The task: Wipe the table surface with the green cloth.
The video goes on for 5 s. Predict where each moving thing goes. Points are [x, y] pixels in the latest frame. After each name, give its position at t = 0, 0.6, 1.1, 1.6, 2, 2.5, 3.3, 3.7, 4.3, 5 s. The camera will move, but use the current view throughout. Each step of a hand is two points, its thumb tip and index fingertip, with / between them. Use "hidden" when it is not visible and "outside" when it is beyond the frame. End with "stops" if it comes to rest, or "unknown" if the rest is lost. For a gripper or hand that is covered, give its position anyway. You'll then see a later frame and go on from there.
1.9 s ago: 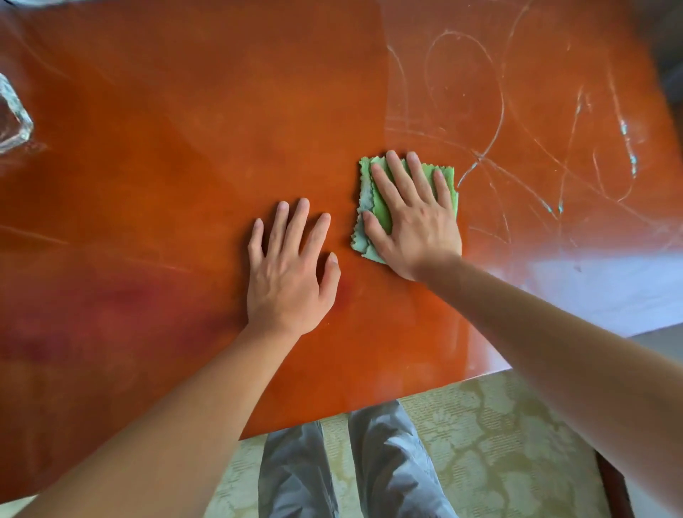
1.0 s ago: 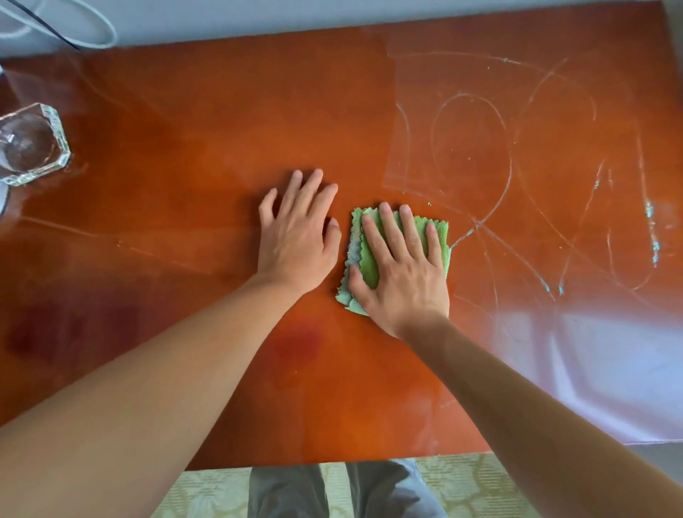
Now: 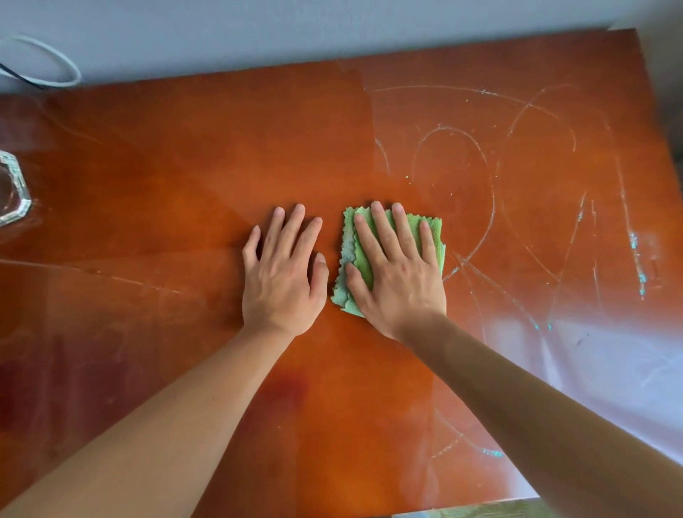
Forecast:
green cloth: [391, 263] [373, 162] [373, 192] [370, 111] [379, 138] [372, 95] [318, 209] [240, 373] [265, 457] [453, 448]
left hand: [317, 251]/[310, 218] [316, 253]/[312, 218] [316, 256]/[313, 223] [319, 257]/[315, 220] [320, 257]/[314, 221] [318, 256]/[314, 221] [253, 280]/[263, 253] [175, 396]/[182, 366] [197, 436]/[208, 428] [400, 376]/[400, 336]
right hand: [351, 262]/[366, 213] [335, 157]/[353, 114] [334, 191]/[351, 146] [332, 106]/[347, 66] [343, 135]/[354, 94] [335, 95]/[342, 53] [276, 213]/[286, 166] [192, 387]/[205, 326] [221, 470]/[230, 406] [411, 447]/[417, 387]

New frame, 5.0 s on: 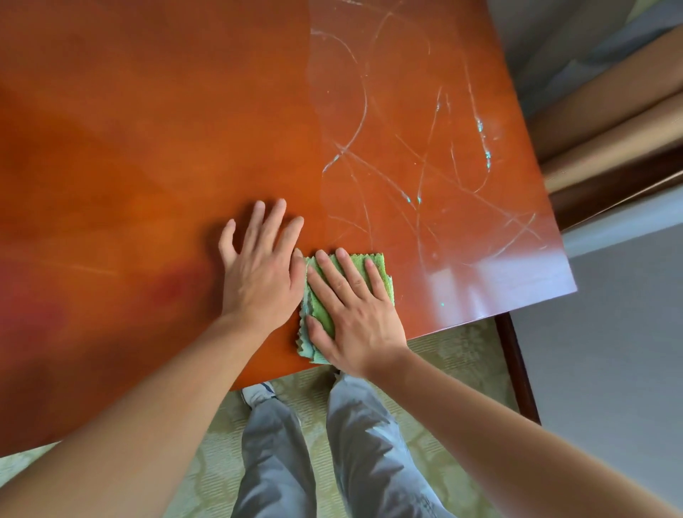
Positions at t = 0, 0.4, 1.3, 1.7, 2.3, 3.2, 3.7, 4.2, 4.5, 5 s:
green cloth: [347, 309] [358, 237] [342, 175] [365, 226] [349, 142] [343, 116] [335, 98] [338, 93] [332, 33] [333, 56]
left hand: [294, 252]/[294, 222] [294, 245]/[292, 217] [293, 243]/[289, 215] [294, 245]/[289, 218] [287, 139]/[277, 115] [288, 140]/[277, 115] [290, 143]/[278, 116] [278, 80]/[279, 53] [283, 68]/[279, 47] [282, 67]/[279, 47]
right hand: [310, 313]/[313, 264] [322, 238]/[328, 193] [305, 176]/[309, 135] [330, 231]/[333, 185] [311, 144]/[317, 103] [308, 117]/[307, 79] [301, 97]/[305, 60] [304, 90]/[309, 56] [299, 32]/outside [301, 57]/[306, 22]

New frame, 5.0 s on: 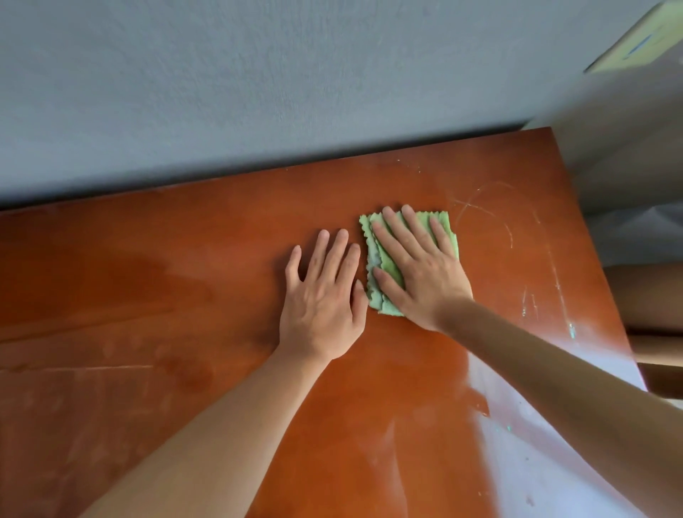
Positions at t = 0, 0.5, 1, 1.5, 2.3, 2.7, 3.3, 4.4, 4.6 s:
green cloth: [411, 263] [387, 194] [383, 186] [454, 178] [484, 233] [486, 181] [498, 293] [502, 367] [502, 369]
left hand: [358, 279]/[350, 245] [357, 279]/[351, 245] [355, 280]/[349, 246] [425, 277]/[411, 247] [435, 281]/[419, 246] [433, 282]/[420, 248] [434, 280]/[419, 247] [435, 284]/[426, 252] [434, 352]/[431, 317]
right hand: [376, 266]/[380, 220] [352, 196]/[355, 154] [353, 189]/[352, 152] [425, 178]/[424, 140] [451, 237]/[449, 192] [456, 181]/[453, 142] [466, 298]/[465, 251] [469, 372]/[473, 320] [467, 372]/[471, 321]

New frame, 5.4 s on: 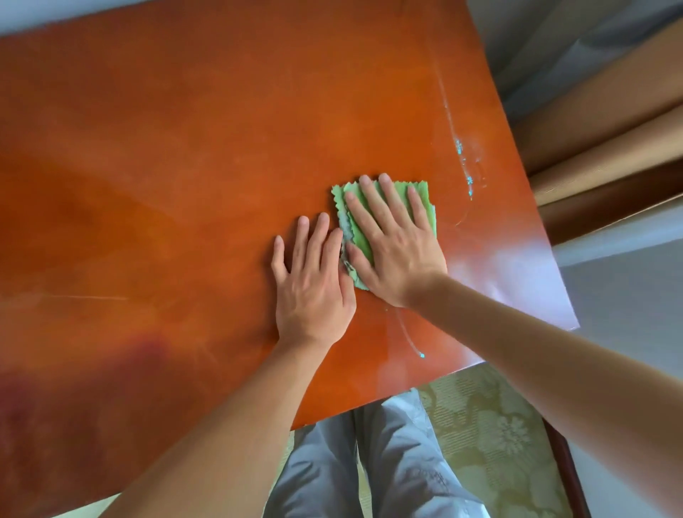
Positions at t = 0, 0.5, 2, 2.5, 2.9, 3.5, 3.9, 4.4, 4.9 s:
green cloth: [385, 235] [393, 254] [424, 338] [489, 315] [461, 328] [533, 305] [457, 298] [521, 263] [481, 266]
left hand: [339, 263]/[334, 230] [339, 261]/[332, 229] [337, 261]/[328, 229] [409, 254]/[399, 219] [410, 256]/[399, 222] [410, 255]/[399, 221] [403, 259]/[399, 222] stops
right hand: [352, 241]/[357, 193] [356, 262]/[356, 213] [384, 346]/[391, 291] [451, 320]/[460, 268] [426, 334]/[430, 283] [496, 308]/[497, 259] [423, 303]/[419, 256] [495, 267]/[501, 218] [447, 272]/[451, 223]

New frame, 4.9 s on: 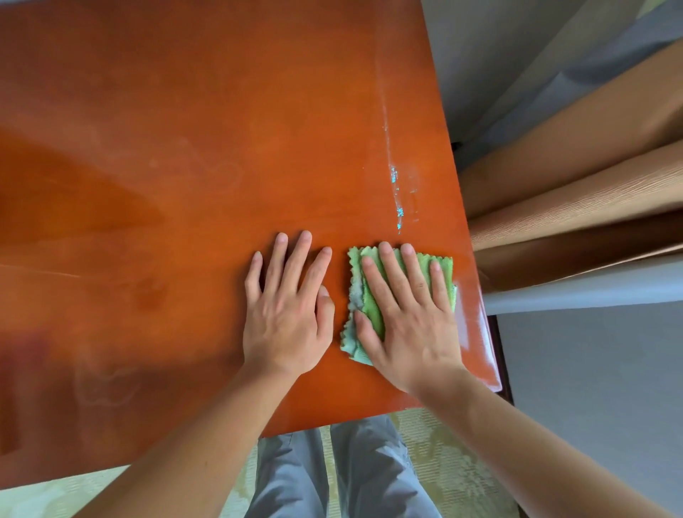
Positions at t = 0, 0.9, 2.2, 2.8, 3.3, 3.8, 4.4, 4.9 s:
green cloth: [400, 307] [421, 254] [403, 238] [385, 187] [392, 159] [389, 93] [394, 59] [382, 30]
left hand: [316, 287]/[320, 247] [318, 287]/[320, 248] [320, 287]/[320, 249] [320, 290]/[322, 249] [321, 155]/[321, 133] [324, 150]/[319, 121] [327, 150]/[323, 121] [328, 153]/[324, 125]
right hand: [363, 308]/[375, 255] [384, 252]/[399, 203] [363, 239]/[380, 187] [348, 186]/[365, 139] [356, 157]/[373, 111] [352, 92]/[369, 48] [360, 59]/[374, 14] [350, 26]/outside

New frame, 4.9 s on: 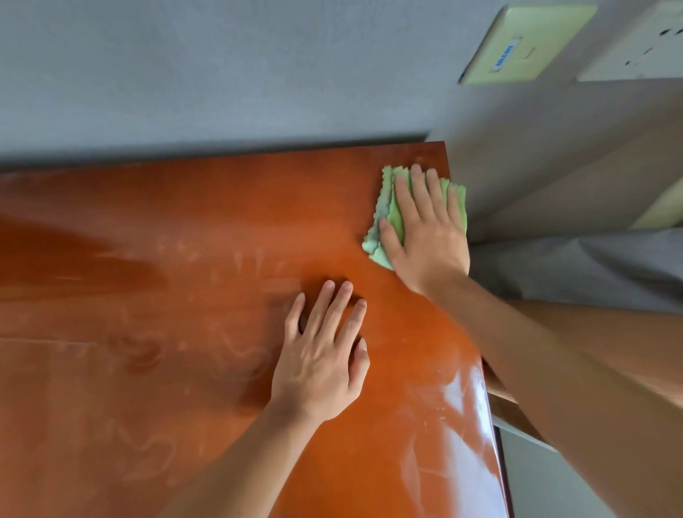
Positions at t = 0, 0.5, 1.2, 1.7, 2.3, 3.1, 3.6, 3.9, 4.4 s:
green cloth: [417, 220] [416, 178] [287, 201] [277, 219] [218, 282] [134, 371] [31, 410] outside outside
left hand: [359, 338]/[355, 301] [359, 339]/[356, 300] [359, 341]/[356, 301] [357, 345]/[353, 309] [194, 420]/[204, 403] [38, 473]/[50, 452] outside outside outside
right hand: [388, 217]/[408, 173] [395, 168]/[428, 134] [247, 212]/[251, 161] [238, 230]/[241, 179] [170, 301]/[182, 245] [87, 383]/[112, 320] outside outside outside

